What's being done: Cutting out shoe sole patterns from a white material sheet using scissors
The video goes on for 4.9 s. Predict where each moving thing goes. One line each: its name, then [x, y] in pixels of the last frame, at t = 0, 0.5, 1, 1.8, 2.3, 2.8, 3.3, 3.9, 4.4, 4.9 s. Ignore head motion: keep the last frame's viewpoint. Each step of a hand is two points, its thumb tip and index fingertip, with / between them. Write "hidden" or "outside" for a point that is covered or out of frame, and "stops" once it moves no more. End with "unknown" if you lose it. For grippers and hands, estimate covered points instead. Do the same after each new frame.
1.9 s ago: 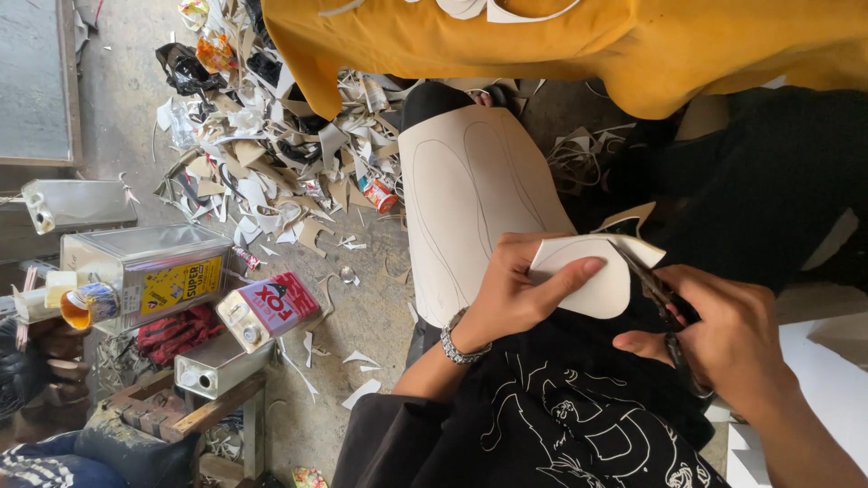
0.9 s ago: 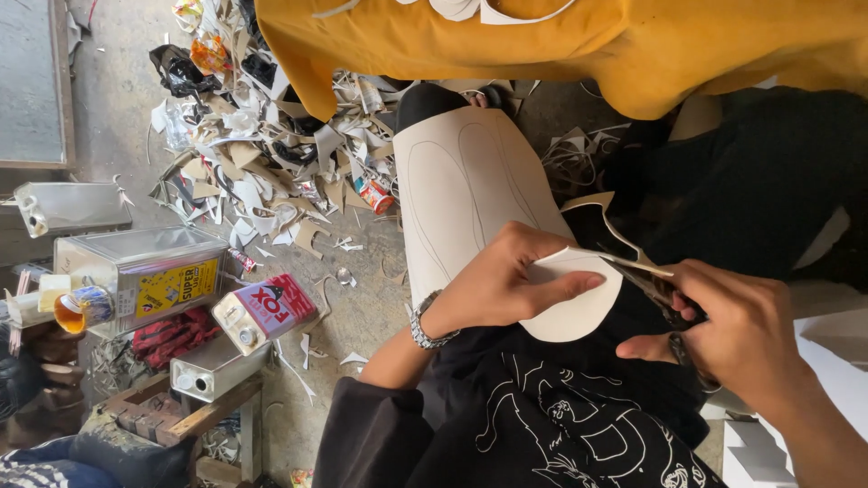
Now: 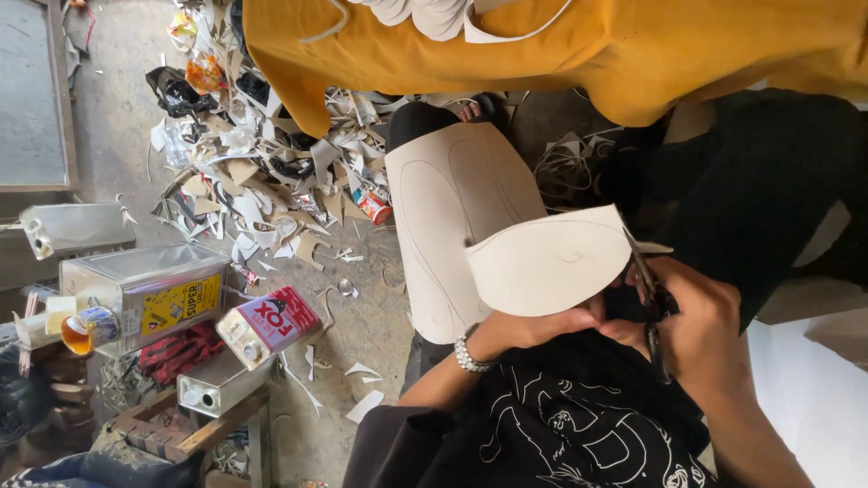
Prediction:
black-handled scissors: [650, 296] [645, 304] [648, 315] [660, 309] [662, 308] [664, 310] [662, 310] [664, 308] stops
white insole cutout: [551, 262] [531, 278] [530, 282] [516, 266] [514, 261] [513, 258] [514, 254] [524, 241] [517, 234] [523, 228]
left hand: [596, 321]/[594, 328] [606, 267]/[607, 308] [603, 283]/[607, 317] [566, 289]/[590, 300] [578, 294]/[591, 285] [575, 294]/[586, 287] [589, 305]/[590, 309] [590, 304]/[597, 294] [571, 267]/[522, 303] [573, 269]/[555, 289]
right hand: [600, 329]/[631, 280] [596, 338]/[623, 288] [603, 354]/[629, 294] [609, 353]/[653, 304] [609, 352]/[640, 287] [614, 360]/[633, 280] [612, 351]/[657, 303] [614, 353]/[649, 296] [609, 345]/[652, 294] [612, 345]/[663, 298]

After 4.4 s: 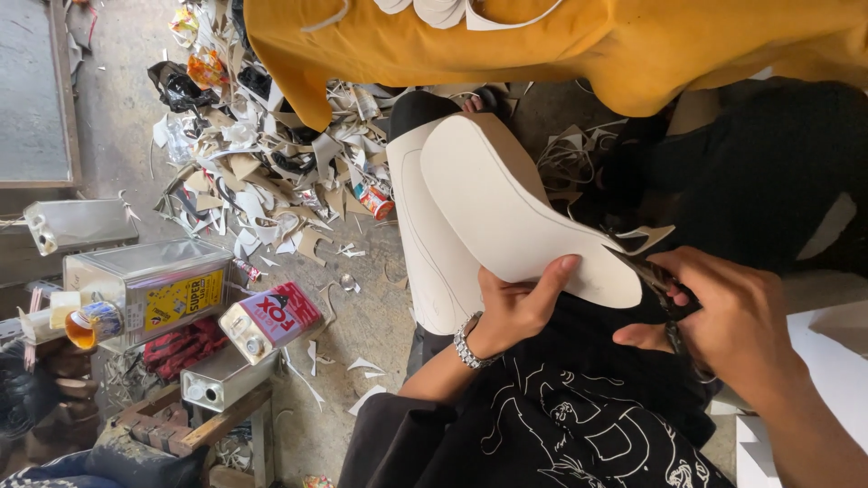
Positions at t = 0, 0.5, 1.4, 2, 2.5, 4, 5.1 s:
black-handled scissors: [662, 290] [667, 293] [660, 297] [661, 301] [653, 300] [627, 306] [634, 302]
white insole cutout: [518, 224] [524, 218] [529, 226] [538, 228] [540, 225] [559, 238] [570, 242]
left hand: [572, 257]/[523, 294] [574, 259]/[556, 280] [566, 259]/[530, 302] [575, 263]/[553, 298] [579, 261]/[553, 298] [577, 248]/[545, 295] [599, 266]/[560, 298]
right hand: [611, 335]/[654, 285] [613, 336]/[665, 289] [605, 333]/[659, 289] [603, 340]/[655, 291] [597, 332]/[648, 286] [576, 344]/[623, 309] [582, 342]/[622, 292]

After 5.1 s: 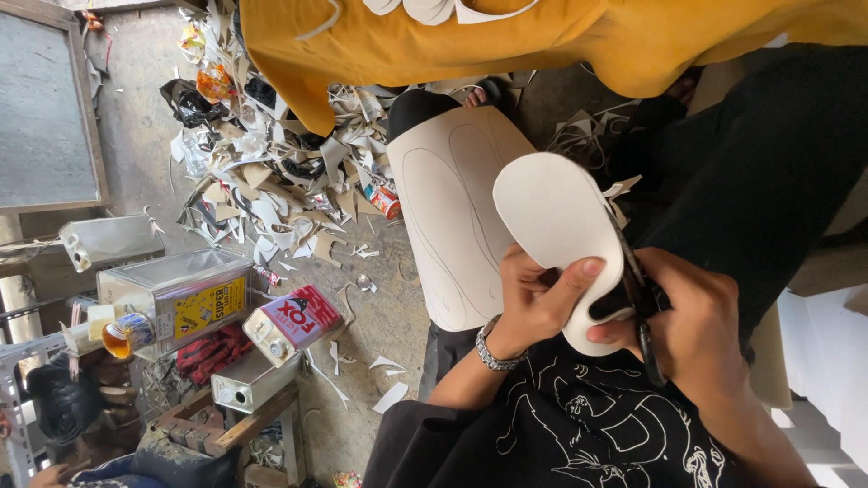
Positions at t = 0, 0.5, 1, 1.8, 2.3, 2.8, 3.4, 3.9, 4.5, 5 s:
black-handled scissors: [639, 293] [643, 286] [647, 286] [651, 285] [652, 282] [656, 282] [653, 175] [644, 117] [653, 104] [638, 105]
white insole cutout: [567, 236] [572, 241] [574, 241] [585, 256] [588, 260] [593, 267] [520, 175] [574, 102] outside outside
left hand: [597, 259]/[561, 293] [598, 265]/[572, 291] [599, 267]/[569, 297] [606, 282]/[574, 309] [605, 285]/[571, 312] [610, 291]/[581, 316] [537, 188]/[517, 234] [520, 125]/[428, 100] outside outside
right hand: [587, 336]/[628, 283] [589, 335]/[637, 283] [590, 331]/[643, 297] [597, 335]/[646, 290] [601, 334]/[657, 299] [603, 337]/[651, 285] [622, 191]/[606, 180] [610, 131]/[614, 124] [643, 97]/[612, 85] [626, 108]/[602, 84]

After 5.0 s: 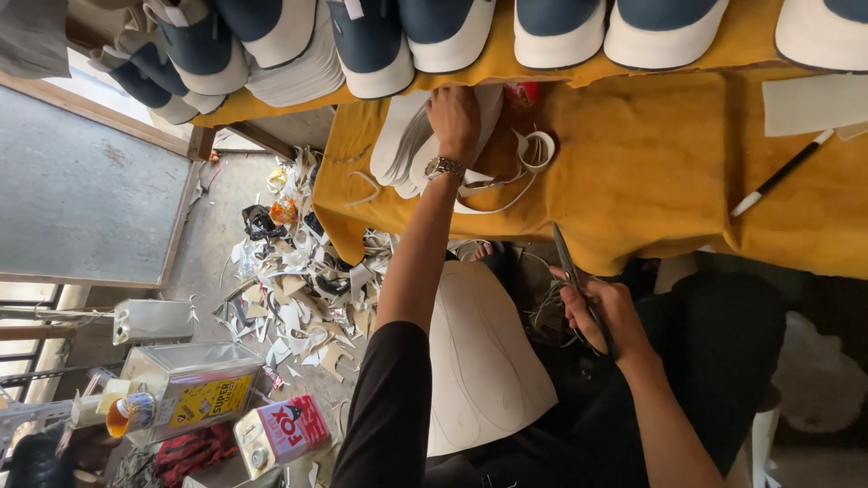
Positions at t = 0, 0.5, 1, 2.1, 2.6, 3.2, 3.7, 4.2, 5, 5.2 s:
black-handled scissors: [575, 287] [572, 292] [570, 306] [578, 306] [617, 431] [567, 445] [569, 447] [566, 443] [562, 436] [561, 435]
white insole cutout: [477, 119] [453, 138] [453, 138] hidden hidden hidden hidden hidden hidden hidden
large white sheet with traced soles: [481, 359] [481, 359] [481, 359] [481, 359] [467, 329] [487, 334] [486, 335] stops
left hand: [464, 92]/[463, 95] [493, 113]/[454, 83] [488, 451]/[510, 449] [487, 415]/[500, 419] [499, 377]/[516, 401] [527, 391]/[533, 407] [519, 384]/[533, 410] [533, 399]/[542, 423] [519, 380]/[532, 404] [517, 378]/[534, 404]
right hand: [563, 289]/[552, 268] [556, 292]/[550, 271] [555, 303]/[552, 282] [567, 307]/[561, 308] [618, 456]/[597, 432] [541, 460]/[554, 446] [538, 468]/[561, 460] [531, 454]/[552, 449] [521, 442]/[556, 446] [518, 441]/[555, 444]

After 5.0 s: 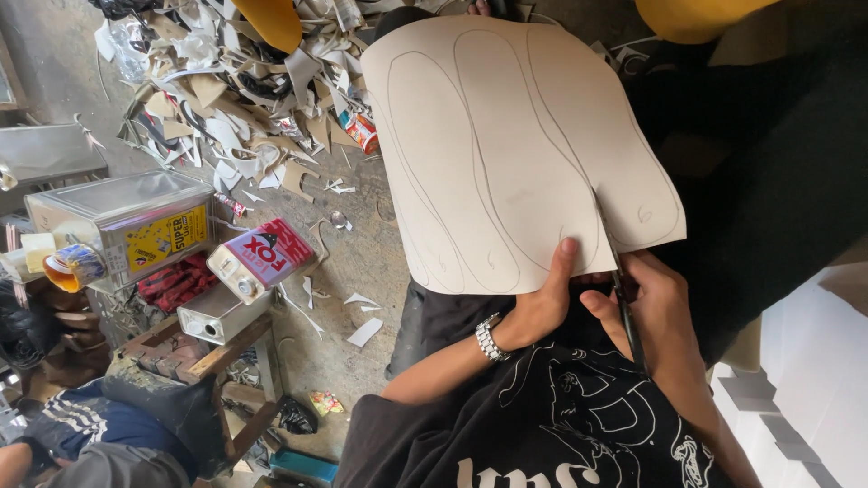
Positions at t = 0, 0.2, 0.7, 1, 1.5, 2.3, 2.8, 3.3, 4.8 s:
black-handled scissors: [618, 278] [618, 277] [623, 273] [623, 268] [620, 272] [621, 263] [614, 259] [605, 248] [575, 213]
large white sheet with traced soles: [518, 156] [517, 155] [520, 163] [520, 162] [511, 164] [515, 161] [518, 162] [513, 162] [516, 137]
left hand: [579, 223]/[584, 244] [574, 218]/[586, 244] [579, 237]/[583, 254] [577, 249]/[587, 232] [581, 253]/[580, 256] [575, 255]/[577, 278] [575, 263]/[579, 292] [582, 275]/[581, 303] [521, 14]/[499, 16]
right hand: [569, 290]/[602, 284] [565, 289]/[602, 282] [572, 283]/[614, 278] [583, 287]/[604, 266] [597, 278]/[599, 286] [584, 278]/[603, 271] [566, 270]/[606, 275] [557, 260]/[591, 257] [532, 233]/[576, 234]

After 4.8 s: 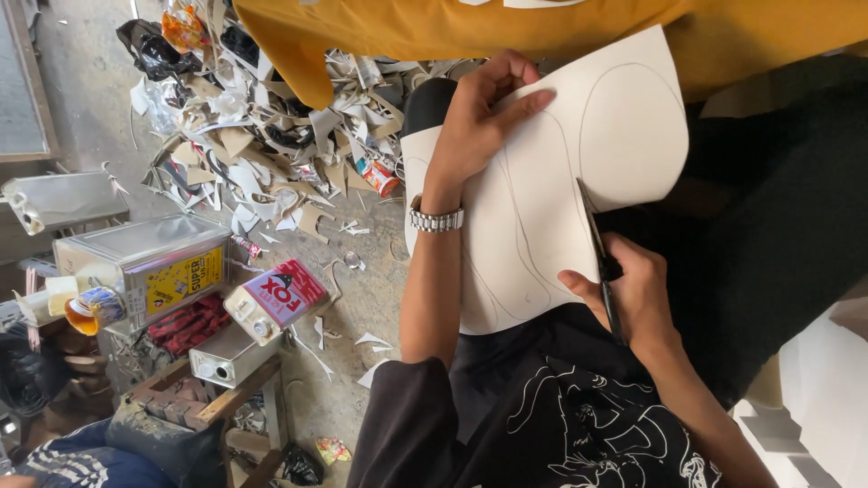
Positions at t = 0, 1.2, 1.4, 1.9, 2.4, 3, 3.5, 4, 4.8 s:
black-handled scissors: [599, 258] [586, 216] [588, 214] [591, 194] [594, 172] [597, 171] [651, 247] [750, 305] [709, 335]
large white sheet with traced soles: [542, 190] [535, 187] [529, 193] [522, 222] stops
white strip with one traced sole: hidden hidden hidden hidden [649, 80] [651, 82] [665, 70] [649, 277] [621, 265]
left hand: [552, 92]/[531, 93] [538, 95]/[523, 95] [528, 89]/[525, 95] [573, 53]/[587, 37] [653, 33]/[645, 39] [649, 35]/[641, 41] [666, 16]/[670, 13] [647, 298]/[641, 230] [659, 304]/[640, 275]
right hand: [562, 276]/[600, 276] [541, 229]/[581, 217] [541, 224]/[587, 233] [543, 203]/[609, 218] [541, 180]/[603, 187] [539, 177]/[601, 183] [606, 249]/[635, 234] [685, 302]/[696, 299] [666, 380]/[676, 317]

